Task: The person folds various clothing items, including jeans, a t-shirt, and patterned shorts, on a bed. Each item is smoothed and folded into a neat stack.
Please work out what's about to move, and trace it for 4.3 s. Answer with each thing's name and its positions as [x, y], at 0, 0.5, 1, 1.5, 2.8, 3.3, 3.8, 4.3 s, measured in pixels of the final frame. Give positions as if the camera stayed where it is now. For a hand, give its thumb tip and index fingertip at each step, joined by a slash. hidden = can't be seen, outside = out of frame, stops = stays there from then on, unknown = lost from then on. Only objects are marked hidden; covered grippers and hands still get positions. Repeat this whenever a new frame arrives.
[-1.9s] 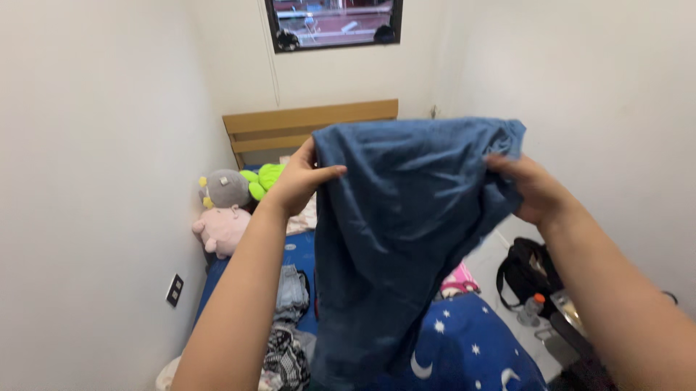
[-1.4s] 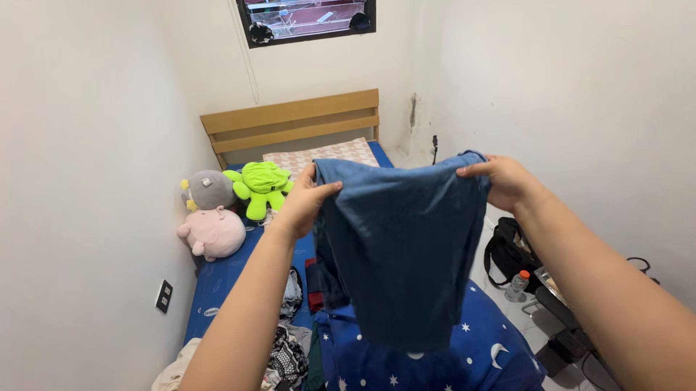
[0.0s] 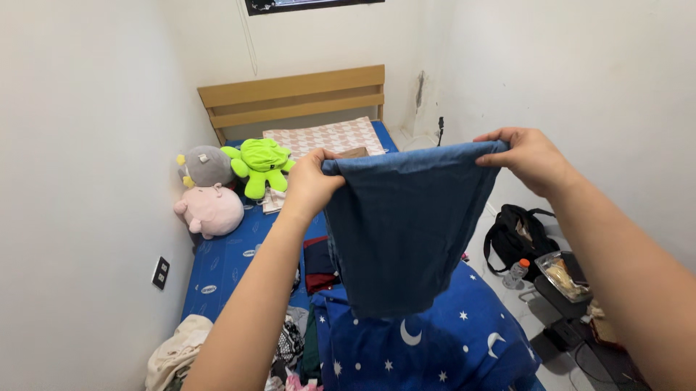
blue denim pants: [405, 226] [395, 219] [400, 254] [408, 308] [390, 283] stops
left hand: [344, 181]/[337, 168] [340, 177]/[337, 162] [356, 281]/[355, 269] outside/[390, 374] [350, 289]/[345, 285] [369, 257]/[362, 247] [370, 268]/[353, 257] [378, 293]/[357, 277]
right hand: [478, 166]/[474, 149] [451, 157]/[456, 152] [474, 260]/[469, 254] [508, 363]/[508, 355] [421, 266]/[434, 261] [370, 260]/[368, 248] [386, 264]/[387, 247] [399, 281]/[396, 259]

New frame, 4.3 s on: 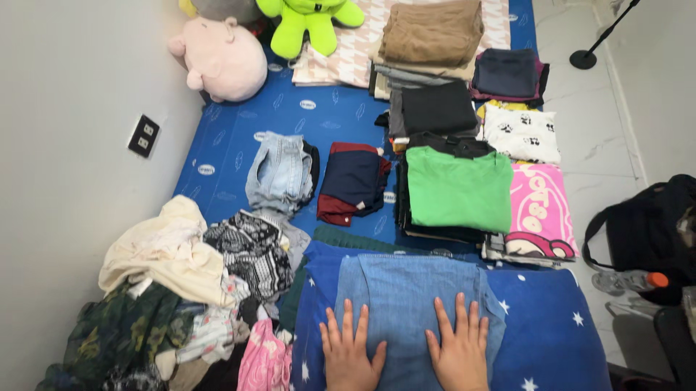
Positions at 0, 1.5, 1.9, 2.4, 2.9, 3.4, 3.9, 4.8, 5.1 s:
blue denim pants: [413, 317] [407, 381] outside outside outside outside outside outside outside
left hand: [384, 340]/[362, 305] [354, 387]/[358, 381] [340, 387]/[347, 365] outside outside outside outside outside outside
right hand: [427, 331]/[438, 298] outside/[453, 387] outside outside outside outside outside outside outside

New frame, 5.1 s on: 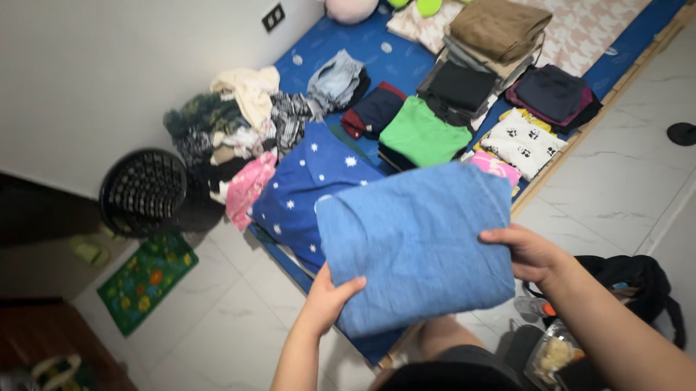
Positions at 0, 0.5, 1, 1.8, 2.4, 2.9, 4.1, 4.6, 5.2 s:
blue denim pants: [416, 245] [468, 152] outside [510, 34] [512, 11] stops
left hand: [364, 280]/[355, 251] [395, 182]/[397, 170] [466, 26]/[472, 22] [485, 57]/[467, 63] [453, 91]/[442, 80] [291, 223]/[274, 202] [195, 303]/[156, 277] [98, 292]/[70, 261] [76, 291]/[32, 270]
right hand: [483, 235]/[461, 226] [524, 153]/[506, 145] outside [523, 63]/[526, 61] [530, 77]/[539, 60] [445, 135]/[450, 103] [354, 223]/[364, 175] [261, 238]/[278, 198] [199, 190]/[205, 145]

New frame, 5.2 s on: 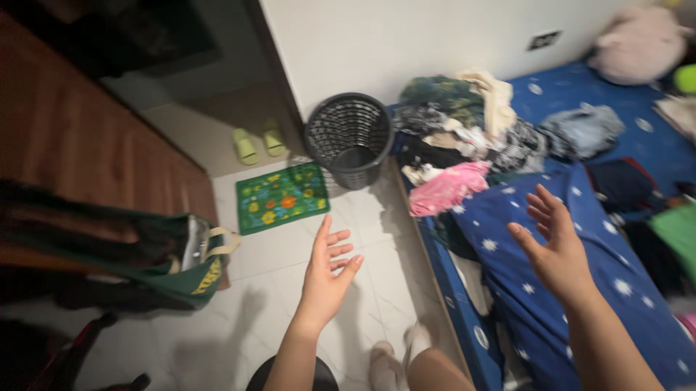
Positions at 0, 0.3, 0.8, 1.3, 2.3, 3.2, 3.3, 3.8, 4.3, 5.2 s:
cream shirt with black piping: [494, 100] [494, 100] [494, 100] [494, 100] [488, 133] [680, 218] [677, 241] outside outside [605, 238]
left hand: [361, 260]/[329, 217] [366, 236]/[335, 202] [430, 138]/[417, 108] [450, 100]/[447, 82] [479, 121]/[491, 105] [672, 121]/outside outside outside outside outside
right hand: [514, 231]/[542, 191] [500, 194]/[521, 155] [517, 136]/[542, 103] [487, 120]/[503, 110] [504, 140]/[507, 136] outside outside outside outside [672, 294]/outside

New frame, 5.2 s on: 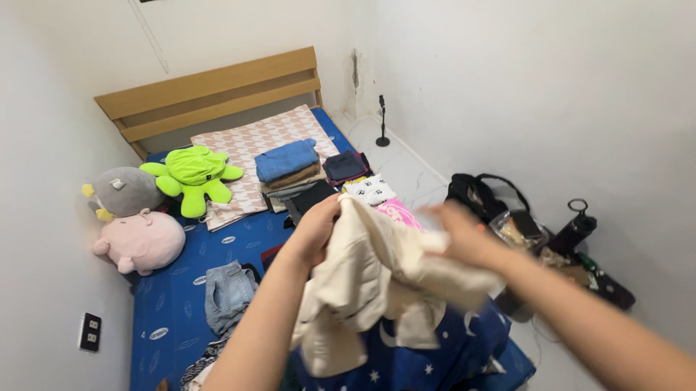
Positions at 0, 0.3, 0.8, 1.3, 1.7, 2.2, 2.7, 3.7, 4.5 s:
cream shirt with black piping: [375, 277] [390, 264] [399, 225] [393, 217] [386, 219] [399, 225] [392, 205] [387, 271] [385, 204]
left hand: [345, 202]/[361, 202] [378, 188]/[387, 178] [406, 286]/[372, 246] [355, 231]/[344, 205] [289, 171]/[285, 161] [289, 218]/[289, 222] [238, 216]/[292, 196] [300, 238]/[284, 229] [212, 174]/[228, 175]
right hand: [428, 251]/[425, 207] [391, 228]/[384, 206] [427, 160]/[406, 158] [437, 146]/[424, 142] [480, 134]/[467, 133] [491, 136]/[477, 138] [470, 145]/[446, 147] [444, 192]/[436, 199] [508, 127]/[490, 134]

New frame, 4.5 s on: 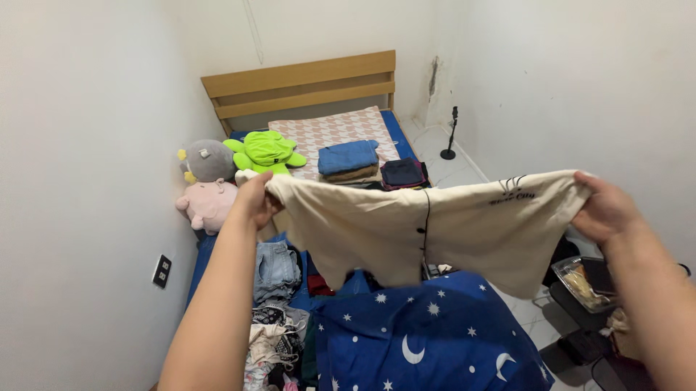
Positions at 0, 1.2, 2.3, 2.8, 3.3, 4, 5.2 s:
cream shirt with black piping: [424, 228] [423, 252] [406, 217] [414, 249] [416, 218] [424, 306] [404, 304]
left hand: [266, 168]/[280, 172] [260, 163]/[279, 148] [383, 112]/[381, 128] [374, 212]/[369, 200] [366, 210]/[365, 201] [399, 373]/[398, 359] [381, 309]/[354, 315]
right hand: [581, 172]/[558, 176] [632, 128]/[588, 158] [445, 255]/[451, 237] [476, 203]/[478, 196] [472, 197]/[467, 185] [507, 355]/[479, 338] [427, 287]/[446, 283]

